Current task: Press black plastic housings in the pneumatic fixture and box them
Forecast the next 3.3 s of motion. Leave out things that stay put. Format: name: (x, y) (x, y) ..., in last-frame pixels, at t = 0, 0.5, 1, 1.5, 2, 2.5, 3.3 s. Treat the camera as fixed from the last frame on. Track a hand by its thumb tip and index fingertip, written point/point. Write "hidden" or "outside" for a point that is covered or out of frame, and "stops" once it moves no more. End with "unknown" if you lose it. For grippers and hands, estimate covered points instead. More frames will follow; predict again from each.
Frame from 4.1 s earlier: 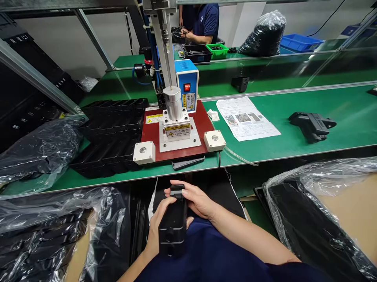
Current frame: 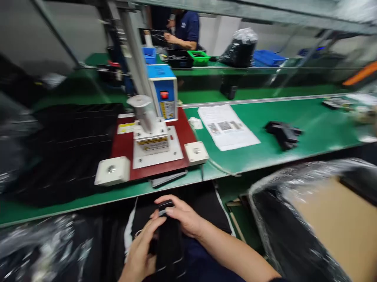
black plastic housing: (170, 241) (169, 235) (161, 227) (162, 225) (161, 227) (160, 227) (159, 229)
black plastic housing: (25, 185) (25, 185) outside outside outside outside outside
right hand: (168, 212)/(157, 204) (158, 208)/(150, 206) (156, 206)/(150, 204) (156, 206)/(152, 203) (156, 208)/(151, 205) (154, 208)/(150, 206) (153, 210)/(148, 208)

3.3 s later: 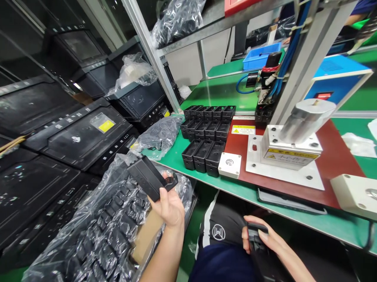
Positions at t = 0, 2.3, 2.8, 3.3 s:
black plastic housing: (262, 255) (278, 280) (278, 281) (279, 275)
right hand: (260, 227)/(245, 218) (276, 225)/(259, 211) (268, 227)/(256, 210) (270, 224)/(259, 208)

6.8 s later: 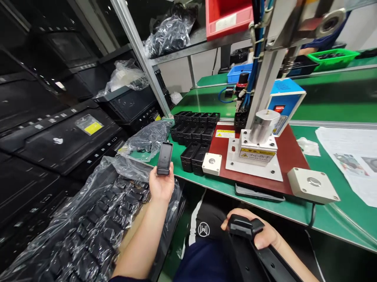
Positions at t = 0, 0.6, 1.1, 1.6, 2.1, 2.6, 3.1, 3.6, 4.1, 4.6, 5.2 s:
black plastic housing: (272, 259) (269, 257) (270, 258) (270, 258) (274, 264) (274, 264) (275, 264) (277, 265) (275, 264) (277, 264) (274, 261)
black plastic housing: (165, 158) (160, 162) (156, 163) (159, 167) (153, 175) (152, 180) (156, 177) (163, 179) (161, 161) (166, 150) (160, 153)
black plastic housing: (189, 157) (189, 157) (189, 157) (189, 157) (189, 157) (189, 157) (189, 157) (189, 157) (189, 157) (189, 157) (178, 156)
left hand: (157, 167)/(163, 163) (154, 171)/(158, 166) (154, 173)/(153, 168) (168, 182)/(156, 174) (169, 180)/(160, 172) (170, 184)/(161, 177) (157, 186)/(160, 177) (156, 184)/(166, 183) (162, 166)/(156, 171) (170, 155)/(163, 149) (168, 163)/(173, 162)

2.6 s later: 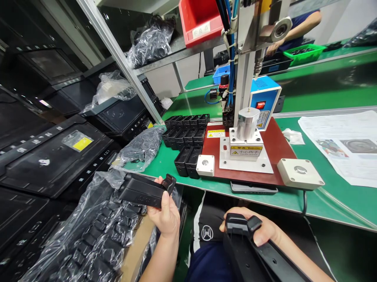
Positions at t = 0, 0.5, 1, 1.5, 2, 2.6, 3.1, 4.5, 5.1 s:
black plastic housing: (144, 190) (149, 186) (156, 188) (154, 169) (158, 157) (152, 161) stops
black plastic housing: (183, 161) (183, 161) (183, 161) (183, 161) (183, 161) (171, 162) (161, 171) (166, 166) (166, 161)
left hand: (165, 192)/(156, 185) (152, 195)/(155, 186) (151, 194)/(162, 191) (156, 174)/(151, 179) (163, 162)/(156, 156) (162, 170)/(167, 168) (156, 181)/(166, 173) (163, 175)/(159, 174) (169, 166)/(160, 162)

